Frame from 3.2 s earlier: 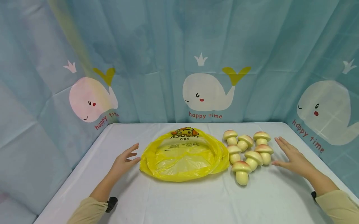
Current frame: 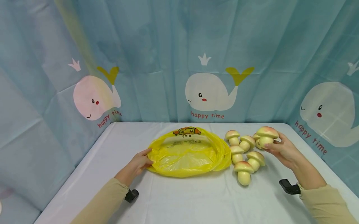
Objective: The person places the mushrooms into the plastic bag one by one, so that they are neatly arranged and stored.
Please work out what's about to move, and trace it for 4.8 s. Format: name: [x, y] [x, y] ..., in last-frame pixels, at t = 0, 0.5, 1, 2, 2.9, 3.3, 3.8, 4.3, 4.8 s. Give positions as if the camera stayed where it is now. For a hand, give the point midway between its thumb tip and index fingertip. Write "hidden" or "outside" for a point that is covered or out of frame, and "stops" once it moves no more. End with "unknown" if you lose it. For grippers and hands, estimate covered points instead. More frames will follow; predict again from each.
cream toy mushroom with pinkish cap: [266, 137] [258, 135] [247, 133] [220, 134] [200, 135] [191, 136] [181, 139] [173, 142] [172, 144]
right hand: [264, 137] [255, 135] [244, 132] [215, 133] [194, 136] [186, 138] [177, 141] [171, 144] [170, 146]

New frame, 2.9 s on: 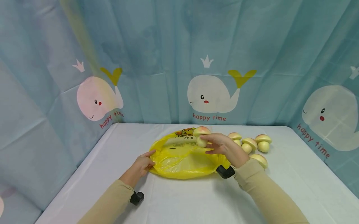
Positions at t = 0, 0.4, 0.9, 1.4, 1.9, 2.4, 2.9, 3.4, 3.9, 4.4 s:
cream toy mushroom with pinkish cap: [202, 136] [193, 138] [183, 141] [175, 143] stops
right hand: [196, 137] [189, 139] [179, 142] [172, 145] [172, 147] [173, 147] [180, 143] [195, 132] [216, 129] [229, 134]

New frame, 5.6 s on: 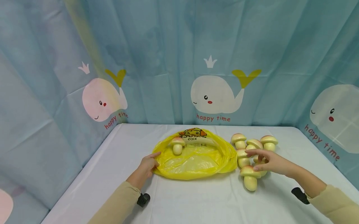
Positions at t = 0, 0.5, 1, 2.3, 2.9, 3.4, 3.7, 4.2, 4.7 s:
cream toy mushroom with pinkish cap: [250, 178] [250, 178] [250, 178] [240, 149] [230, 141] [223, 140] [220, 138] [210, 141] [193, 148]
right hand: [248, 161] [247, 171] [246, 173] [241, 142] [233, 136] [224, 135] [220, 135] [209, 137] [189, 147]

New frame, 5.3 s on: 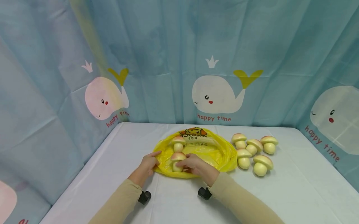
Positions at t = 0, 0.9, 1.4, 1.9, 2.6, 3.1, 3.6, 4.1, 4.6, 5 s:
right hand: [175, 163] [174, 162] [175, 159] [176, 159] [196, 150] [221, 144] [242, 142] [260, 142] [268, 145] [265, 153]

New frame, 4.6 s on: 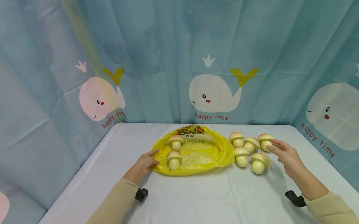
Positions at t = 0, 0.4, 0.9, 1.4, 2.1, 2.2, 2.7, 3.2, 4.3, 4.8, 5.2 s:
cream toy mushroom with pinkish cap: [260, 163] [260, 163] [259, 163] [260, 163] [261, 156] [260, 154] [253, 145] [242, 142] [218, 139] [204, 138] [196, 143]
right hand: [266, 143] [263, 151] [261, 155] [259, 157] [260, 151] [260, 149] [252, 139] [241, 135] [215, 140] [202, 139] [193, 144]

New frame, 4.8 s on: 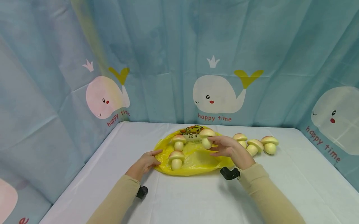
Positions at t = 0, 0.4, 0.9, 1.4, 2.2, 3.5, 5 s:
cream toy mushroom with pinkish cap: [207, 138] [199, 144] [196, 147] [195, 145] stops
right hand: [205, 140] [195, 144] [195, 148] [193, 151] [193, 147] [223, 140] [240, 153]

